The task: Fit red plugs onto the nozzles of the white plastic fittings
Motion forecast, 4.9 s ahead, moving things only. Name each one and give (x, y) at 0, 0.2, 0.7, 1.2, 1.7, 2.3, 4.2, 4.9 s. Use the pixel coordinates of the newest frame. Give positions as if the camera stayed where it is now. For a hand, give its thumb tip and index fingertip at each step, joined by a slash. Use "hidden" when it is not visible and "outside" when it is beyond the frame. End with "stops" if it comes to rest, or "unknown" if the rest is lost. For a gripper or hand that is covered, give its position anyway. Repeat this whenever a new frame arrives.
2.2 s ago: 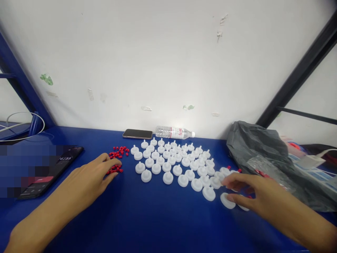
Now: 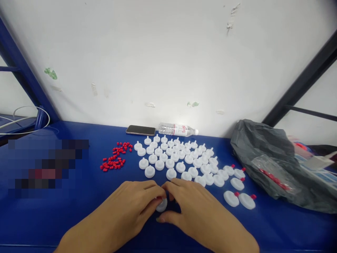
white plastic fitting: (162, 204) (161, 202) (167, 188) (168, 184) (161, 188) (152, 189) (259, 199) (259, 199)
small red plug: (162, 196) (160, 193) (156, 187) (156, 183) hidden hidden (268, 195) (268, 195)
left hand: (159, 199)/(164, 207) (155, 197)/(160, 204) (157, 191)/(163, 185) (153, 185)/(154, 198) (141, 190)/(145, 198) (143, 183)/(135, 210) (102, 167)/(107, 164) (108, 165)/(105, 170)
right hand: (162, 216)/(167, 206) (161, 211)/(164, 204) (165, 201)/(160, 179) (163, 193)/(156, 174) (157, 193)/(151, 175) (153, 192)/(147, 175) unknown

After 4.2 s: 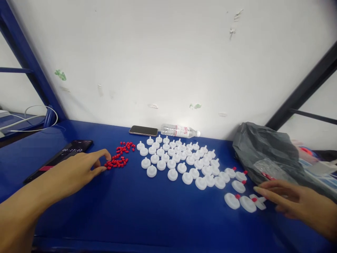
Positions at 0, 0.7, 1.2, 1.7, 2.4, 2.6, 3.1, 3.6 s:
white plastic fitting: (220, 182) (220, 182) (221, 193) (172, 199) (165, 192) (168, 186) (169, 181) (168, 185)
small red plug: hidden (113, 164) hidden hidden (159, 186) (159, 183) (156, 180) hidden
left hand: (107, 165)/(111, 162) (112, 163)/(109, 167) (114, 163)/(108, 172) (139, 174)/(143, 174) (159, 187)/(166, 186) (158, 184)/(162, 183) (157, 183)/(158, 194) (154, 187)/(156, 201)

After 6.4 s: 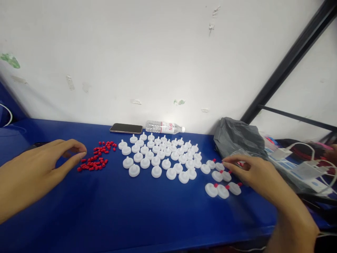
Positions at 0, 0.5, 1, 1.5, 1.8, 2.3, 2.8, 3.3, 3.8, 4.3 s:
white plastic fitting: (205, 169) (205, 166) (149, 202) (142, 203) (139, 195) (143, 185) (144, 189) (144, 187) (142, 184) (143, 182)
small red plug: hidden (78, 168) (80, 168) (114, 181) (122, 184) (136, 188) (137, 185) (136, 185) (133, 183) hidden
left hand: (82, 153)/(82, 151) (78, 166)/(80, 167) (79, 164)/(79, 174) (114, 180)/(118, 183) (131, 192)/(137, 195) (131, 188)/(138, 189) (132, 187)/(139, 188) (135, 186)/(140, 185) (129, 182)/(132, 191) (123, 184)/(131, 192)
right hand: (224, 164)/(222, 165) (209, 164)/(210, 165) (156, 195)/(150, 198) (141, 213)/(137, 196) (139, 204)/(137, 195) (142, 191)/(138, 181) (139, 196)/(139, 189) (140, 196)/(143, 182) (137, 193)/(140, 178) (145, 184)/(142, 177)

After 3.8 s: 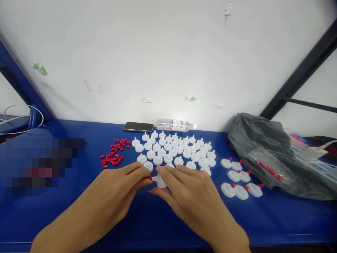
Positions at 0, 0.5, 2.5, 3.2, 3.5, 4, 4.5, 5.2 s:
white plastic fitting: (161, 181) (159, 178) (224, 174) stops
white plastic fitting: (211, 162) (211, 162) (217, 160) (172, 191) (170, 185) (168, 179) (164, 188) (218, 159)
small red plug: (150, 179) hidden hidden (229, 170) stops
small red plug: hidden hidden hidden (158, 188) (158, 186) (154, 179) (171, 172) (207, 156)
left hand: (146, 178)/(149, 186) (140, 179)/(147, 187) (110, 167)/(106, 172) (155, 189)/(165, 192) (154, 187)/(164, 189) (156, 181)/(159, 184) (146, 184)/(150, 197) (121, 160)/(123, 161)
right hand: (153, 188)/(156, 174) (161, 180)/(157, 173) (220, 156)/(220, 158) (160, 206)/(160, 177) (156, 198)/(157, 174) (162, 189)/(155, 172) (157, 189)/(148, 181) (212, 156)/(214, 151)

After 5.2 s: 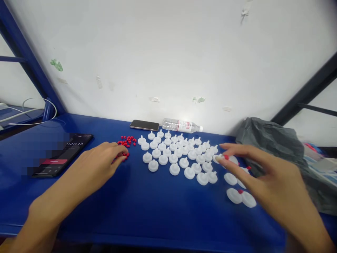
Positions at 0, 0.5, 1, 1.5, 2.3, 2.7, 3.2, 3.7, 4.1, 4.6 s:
white plastic fitting: (232, 162) (222, 165) (220, 168) stops
white plastic fitting: (217, 159) (217, 159) (220, 158) (229, 150) (173, 178) (177, 173) (175, 171) (176, 170) (179, 173) (175, 171)
small red plug: (226, 157) (229, 161) (224, 164) stops
small red plug: hidden hidden (129, 155) hidden hidden (160, 168) (159, 170) (159, 168) hidden hidden
left hand: (127, 156)/(129, 157) (121, 158)/(123, 158) (125, 159)/(126, 162) (134, 162)/(134, 163) (159, 169)/(166, 169) (161, 169)/(162, 167) (161, 170)/(162, 167) (162, 170)/(159, 183) (164, 196)/(166, 197) (158, 171)/(153, 191)
right hand: (222, 159)/(224, 154) (223, 162)/(224, 165) (224, 157)/(216, 156) (225, 151)/(225, 143) (173, 187)/(167, 161) (174, 184)/(172, 163) (176, 181)/(173, 161) (177, 180)/(174, 161) (168, 182)/(161, 164) (161, 180)/(160, 162)

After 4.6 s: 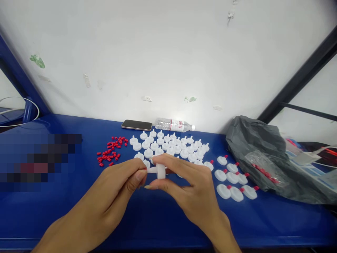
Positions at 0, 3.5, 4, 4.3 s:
white plastic fitting: (160, 171) (221, 177) (219, 178) (220, 181)
small red plug: hidden (217, 180) (218, 178) (225, 177)
right hand: (149, 181)/(147, 162) (222, 176)/(216, 175) (219, 175)/(216, 176) (225, 169)/(220, 172)

